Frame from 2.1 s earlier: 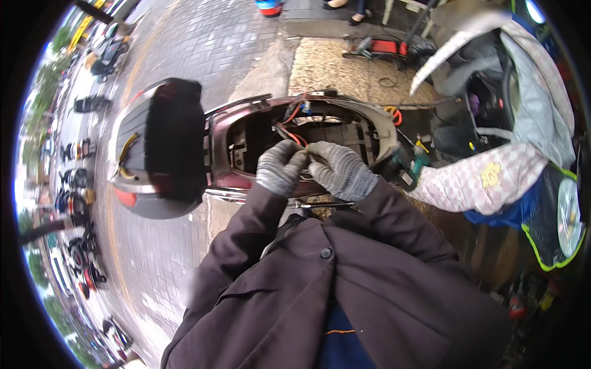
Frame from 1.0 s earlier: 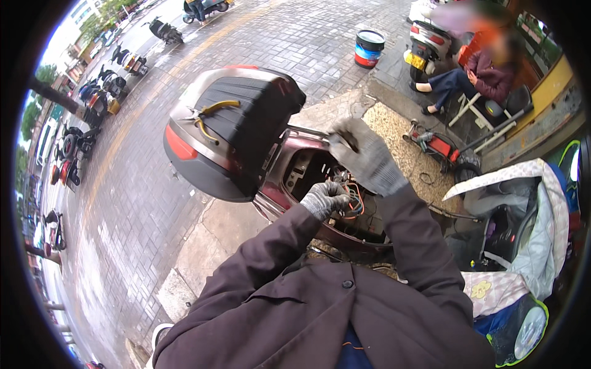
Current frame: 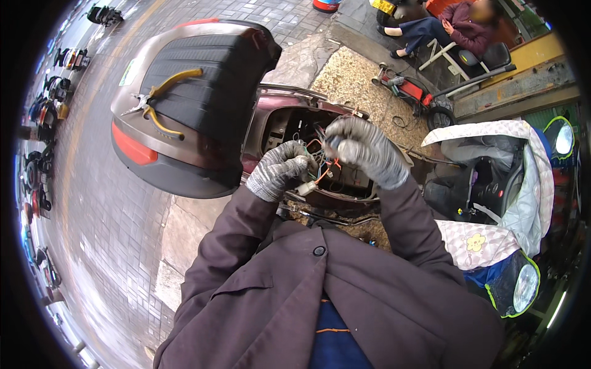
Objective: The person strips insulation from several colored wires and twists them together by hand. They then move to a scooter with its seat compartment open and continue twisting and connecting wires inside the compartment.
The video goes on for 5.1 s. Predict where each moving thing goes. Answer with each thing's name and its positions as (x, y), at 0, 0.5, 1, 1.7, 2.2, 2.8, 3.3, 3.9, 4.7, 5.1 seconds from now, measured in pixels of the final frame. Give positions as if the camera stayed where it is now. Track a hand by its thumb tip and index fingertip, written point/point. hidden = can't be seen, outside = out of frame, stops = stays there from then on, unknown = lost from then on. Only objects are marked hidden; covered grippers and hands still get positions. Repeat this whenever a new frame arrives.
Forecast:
black electrical tape roll: (332, 148) (356, 191) (380, 194) (384, 200) (377, 199) (400, 216) (430, 224) (426, 233) (423, 246) (409, 237)
bundle of colored wires with white connector: (318, 166) (335, 182) (361, 185) (368, 191) (368, 185) (395, 206) (424, 211) (421, 220) (419, 233) (413, 224)
left hand: (304, 160)/(304, 162) (330, 180)/(321, 165) (352, 187)/(346, 172) (355, 199)/(361, 190) (346, 192)/(357, 190) (383, 213)/(382, 210) (416, 222)/(415, 222) (414, 228)/(414, 226) (416, 234)/(413, 234) (411, 230)/(409, 230)
right hand: (338, 145)/(329, 135) (361, 186)/(348, 174) (392, 181)/(376, 174) (396, 191)/(381, 180) (385, 196)/(374, 187) (405, 219)/(401, 207) (437, 228)/(430, 212) (427, 241)/(427, 226) (426, 253)/(421, 243) (409, 240)/(409, 227)

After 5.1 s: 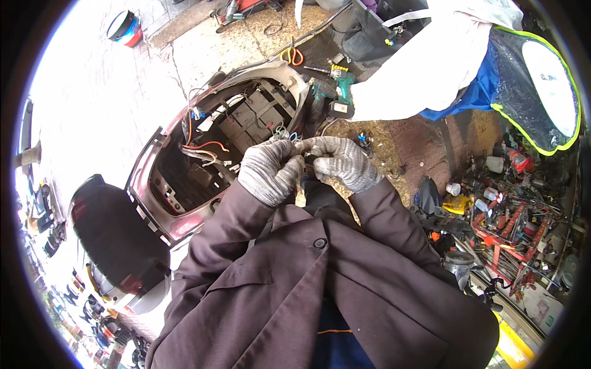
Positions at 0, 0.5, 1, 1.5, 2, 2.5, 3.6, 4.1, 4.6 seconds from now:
black electrical tape roll: (312, 161) (302, 157) (298, 157) (296, 158) (299, 160) (299, 159) (296, 144) (295, 120) (294, 130)
bundle of colored wires with white connector: (297, 148) (287, 148) (287, 149) (283, 149) (284, 151) (283, 148) (292, 168) (299, 155) (297, 155)
left hand: (297, 162)/(299, 160) (285, 167)/(286, 166) (286, 166)/(289, 171) (288, 165)/(288, 172) (290, 168)/(288, 173) (287, 164)/(285, 163) (296, 162)/(291, 161) (296, 153)/(294, 151) (286, 147)/(283, 150)
right hand: (314, 166)/(302, 151) (307, 160)/(300, 156) (310, 160)/(302, 157) (310, 160)/(302, 159) (315, 160)/(306, 157) (311, 161)/(304, 157) (297, 154)/(290, 152) (291, 127)/(308, 126) (309, 149)/(309, 134)

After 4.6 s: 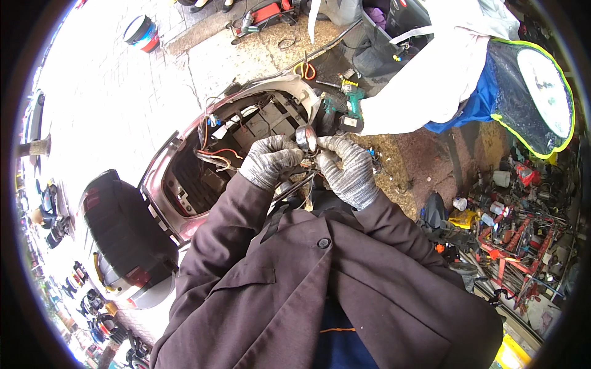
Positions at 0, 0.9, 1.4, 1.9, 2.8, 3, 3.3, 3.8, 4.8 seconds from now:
black electrical tape roll: (307, 138) (299, 120) (295, 121) (299, 126) (312, 169) (312, 166) (312, 159) (309, 156) (305, 142)
bundle of colored wires with white connector: (308, 161) (301, 147) (298, 150) (296, 155) (300, 155) (302, 156) (300, 152) (295, 153) (297, 157)
left hand: (299, 153)/(296, 156) (287, 133)/(286, 136) (292, 141)/(288, 144) (291, 138)/(288, 139) (299, 152)/(298, 151) (300, 154)/(302, 152) (297, 156)/(297, 154) (291, 157)/(291, 153) (293, 155)/(289, 150)
right hand: (320, 156)/(320, 143) (310, 141)/(319, 132) (317, 124)/(319, 116) (310, 142)/(308, 129) (317, 156)/(307, 152) (316, 150)/(311, 145) (310, 146)/(305, 140) (303, 145)/(299, 139) (295, 138)/(296, 137)

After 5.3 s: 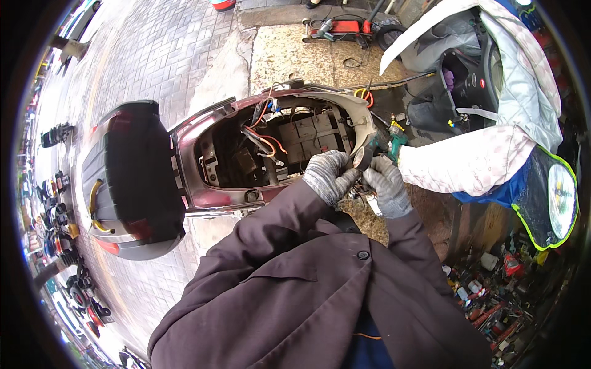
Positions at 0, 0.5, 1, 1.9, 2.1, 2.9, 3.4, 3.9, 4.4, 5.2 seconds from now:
black electrical tape roll: (362, 157) (357, 159) (358, 165) (368, 169) (369, 169) (371, 167) (379, 166) (385, 157) (373, 147) (378, 159)
bundle of colored wires with white connector: (360, 183) (352, 183) (356, 184) (361, 190) (358, 187) (361, 182) (364, 179) (367, 177) (377, 177) (375, 178)
left hand: (354, 174)/(349, 174) (353, 173)/(351, 175) (354, 174)/(349, 178) (353, 172)/(348, 168) (359, 177)/(356, 159) (363, 170)/(359, 164) (359, 165)/(362, 162) (364, 170)/(367, 163) (363, 171)/(361, 161) (361, 162)/(366, 157)
right hand: (363, 170)/(362, 171) (359, 173)/(361, 170) (366, 176)/(367, 167) (371, 184)/(373, 173) (374, 180)/(374, 173) (379, 183)/(384, 166) (382, 175)/(383, 170) (384, 165)/(386, 161) (383, 144)/(383, 149) (379, 160)/(376, 147)

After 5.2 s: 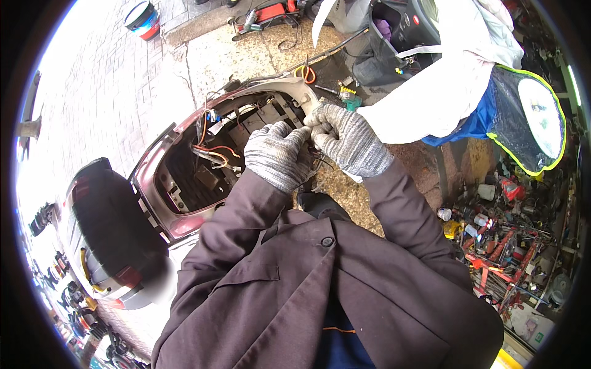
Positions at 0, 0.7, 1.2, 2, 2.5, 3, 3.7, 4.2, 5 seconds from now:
black electrical tape roll: (314, 136) (314, 140) (308, 138) (304, 153) (307, 153) (311, 152) (295, 141) (290, 149) (278, 169)
bundle of colored wires with white connector: (319, 155) (306, 152) (301, 155) (293, 157) (295, 156) (303, 155) (289, 152) (294, 149) (283, 165)
left hand: (299, 144)/(302, 137) (301, 140)/(300, 138) (298, 149)/(297, 144) (291, 149)/(291, 151) (293, 154)/(297, 151) (300, 154)/(303, 153) (286, 150)/(285, 146) (291, 150)/(291, 147) (268, 156)/(270, 155)
right hand: (316, 136)/(308, 124) (319, 159)/(323, 147) (312, 144)/(314, 139) (299, 166)/(303, 150) (302, 162)/(299, 141) (303, 162)/(299, 144) (288, 148)/(284, 138) (294, 148)/(292, 138) (269, 162)/(267, 171)

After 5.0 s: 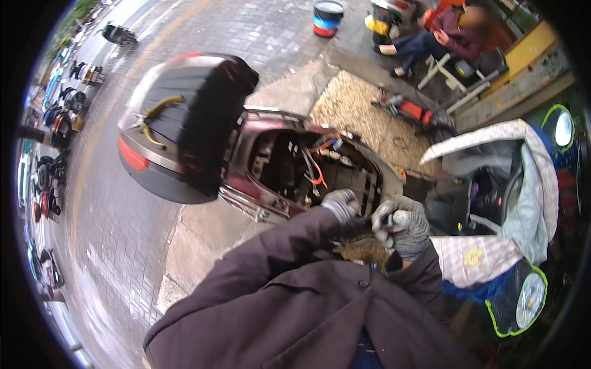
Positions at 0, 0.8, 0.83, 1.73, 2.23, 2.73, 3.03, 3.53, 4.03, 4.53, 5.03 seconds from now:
black electrical tape roll: (390, 222) (183, 72) stops
bundle of colored wires with white connector: (360, 221) (329, 210) (326, 210) (381, 222) (409, 220) (412, 227) (408, 232) (411, 229) (410, 216) (410, 212) (410, 226)
left hand: (358, 207)/(359, 208) (331, 201)/(332, 202) (329, 199)/(331, 200) (377, 210)/(372, 205) (408, 213)/(406, 213) (417, 212)/(414, 211) (416, 213)/(413, 211) (414, 198)/(417, 181) (421, 188)/(431, 167) (422, 166)/(437, 167) (439, 186)/(445, 187)
right hand: (398, 214)/(387, 217) (178, 82)/(175, 67) (178, 79)/(176, 64) (382, 202)/(380, 193) (413, 211)/(413, 198) (421, 218)/(419, 211) (421, 223)/(420, 217) (435, 219)/(434, 216) (423, 227)/(421, 224) (412, 221)/(412, 207) (444, 201)/(437, 194)

